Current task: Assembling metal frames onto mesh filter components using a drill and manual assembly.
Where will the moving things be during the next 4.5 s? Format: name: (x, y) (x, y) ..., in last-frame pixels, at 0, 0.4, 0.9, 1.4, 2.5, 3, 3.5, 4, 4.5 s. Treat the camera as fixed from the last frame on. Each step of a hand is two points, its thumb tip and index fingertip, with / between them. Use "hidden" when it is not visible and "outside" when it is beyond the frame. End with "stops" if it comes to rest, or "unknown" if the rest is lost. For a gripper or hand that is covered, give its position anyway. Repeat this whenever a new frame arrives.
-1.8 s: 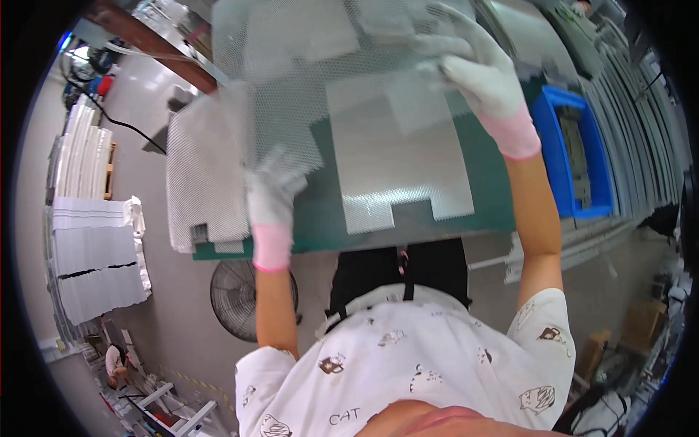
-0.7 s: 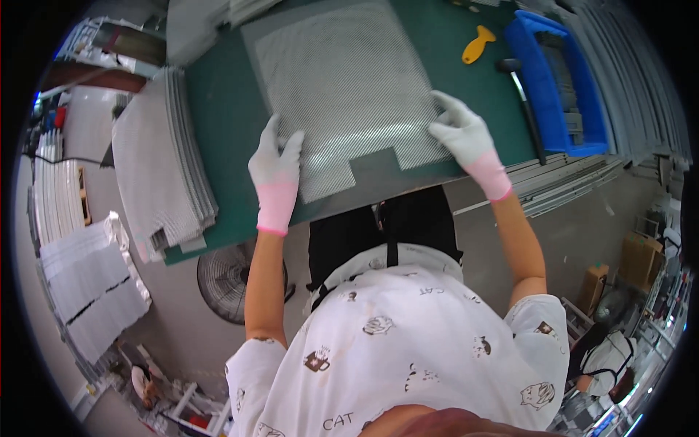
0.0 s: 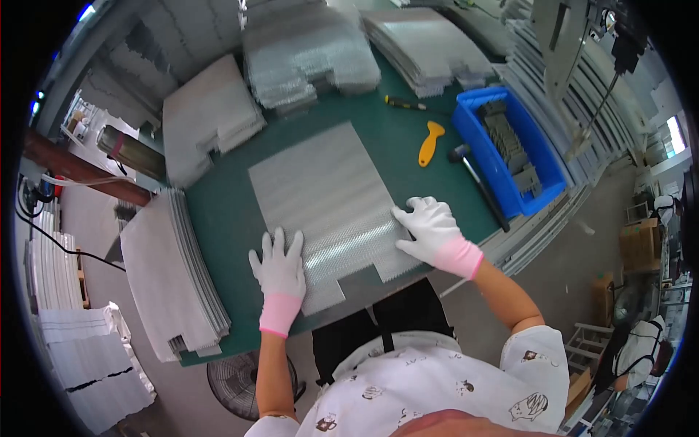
shiny notched metal mesh sheet: (308, 49) (309, 47) outside (302, 171) (328, 219) (324, 216) (330, 220) stops
notched metal mesh sheet: (208, 115) (208, 115) (208, 115) (208, 115) (208, 115) (208, 115) (208, 115) (189, 48) (198, 175)
left hand: (297, 262)/(297, 234) (299, 262)/(297, 235) (307, 260)/(287, 229) (220, 226)/(224, 203) (289, 254)/(274, 242) (279, 249)/(258, 236) (306, 250)/(315, 235) (303, 243)/(310, 224) (114, 264)/(135, 237)
right hand: (404, 238)/(400, 210) (354, 42)/(365, 36) outside (417, 138)/(407, 97) (396, 215)/(396, 188) (394, 218)/(389, 192) (240, 122)/(246, 110) (204, 36)/(200, 29) (315, 202)/(290, 190)

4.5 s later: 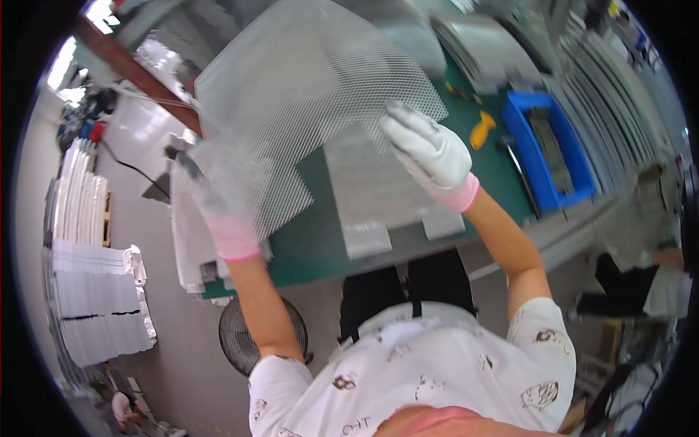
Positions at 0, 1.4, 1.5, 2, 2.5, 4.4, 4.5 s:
notched metal mesh sheet: (300, 98) (263, 54) (262, 46) (260, 37) (361, 123) (386, 170) (395, 170)
left hand: (184, 164)/(224, 136) (220, 78)/(210, 65) (219, 69)/(205, 58) (199, 62)/(194, 55) (282, 130)/(247, 111) (344, 208)/(352, 192) (347, 205)/(353, 193)
right hand: (393, 141)/(383, 120) (308, 34)/(313, 20) (301, 30)/(307, 19) (309, 17)/(320, 26) (437, 78)/(431, 68) (427, 179)/(429, 172) (426, 173)/(428, 168)

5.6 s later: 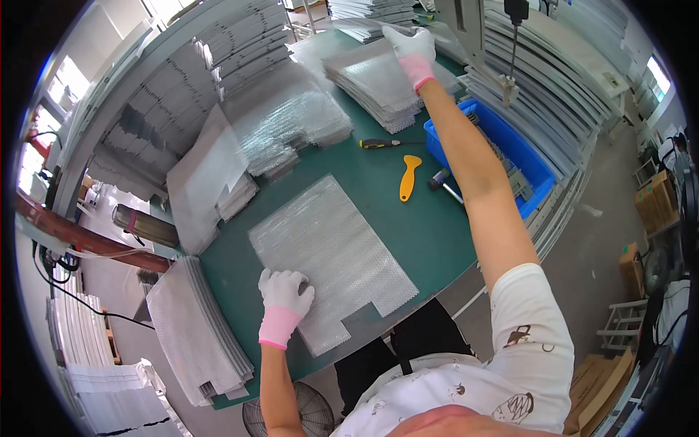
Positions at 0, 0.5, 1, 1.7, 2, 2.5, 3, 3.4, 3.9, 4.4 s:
notched coarse metal mesh sheet: (384, 61) (296, 168) (333, 266) (324, 264) (322, 266) (317, 271) (324, 257) (324, 257) (326, 269) (345, 303)
olive-gray plastic latch handle: hidden hidden hidden hidden hidden hidden (511, 187) (494, 183) (488, 148) (420, 328)
left hand: (300, 294)/(296, 292) (313, 287)/(285, 253) (288, 305)/(279, 288) (302, 306)/(280, 296) (305, 312)/(282, 300) (303, 307)/(271, 299) (325, 314)/(310, 284) (312, 320)/(314, 293) (329, 317)/(322, 289) (380, 375)/(378, 367)
right hand: (362, 43)/(387, 42) (342, 301)/(382, 240) (397, 235)/(391, 214) (381, 252)/(381, 234) (383, 258)/(384, 239) (373, 337)/(344, 292) (363, 335)/(338, 290) (502, 181)/(495, 174) (495, 150)/(491, 149) (425, 331)/(421, 324)

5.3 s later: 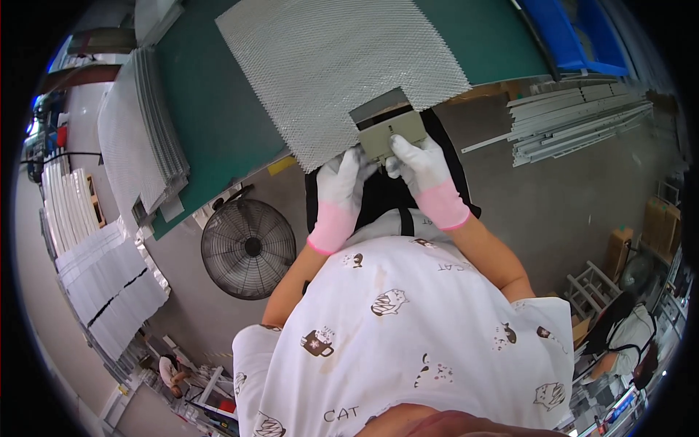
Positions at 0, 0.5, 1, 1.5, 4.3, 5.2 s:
notched coarse metal mesh sheet: (336, 66) (332, 49) (335, 48) (324, 85) outside outside
olive-gray plastic latch handle: (391, 134) (393, 136) (397, 139) (387, 112) (331, 39) (331, 39)
long bent metal frame strip: hidden hidden hidden hidden (466, 63) (450, 67)
left hand: (350, 153)/(357, 142) (407, 100)/(400, 89) (406, 108)/(400, 92) (393, 75)/(393, 49) (218, 47)/(239, 47) (222, 80)/(244, 81)
right hand: (396, 136)/(388, 132) (388, 143)/(384, 136) (389, 142)/(386, 139) (390, 108)/(378, 114) outside outside

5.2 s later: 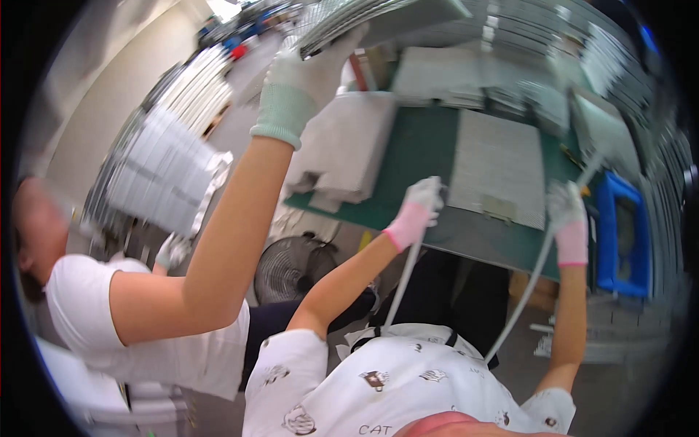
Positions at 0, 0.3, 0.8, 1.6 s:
long bent metal frame strip: (541, 262) (538, 270) (530, 279) (538, 279)
left hand: (437, 177)/(444, 189) (433, 182)/(440, 184) (442, 188)/(445, 193) (441, 191)/(446, 196)
right hand: (574, 187)/(566, 186) (554, 217)/(549, 214) (547, 217)/(544, 218) (546, 221)/(543, 224)

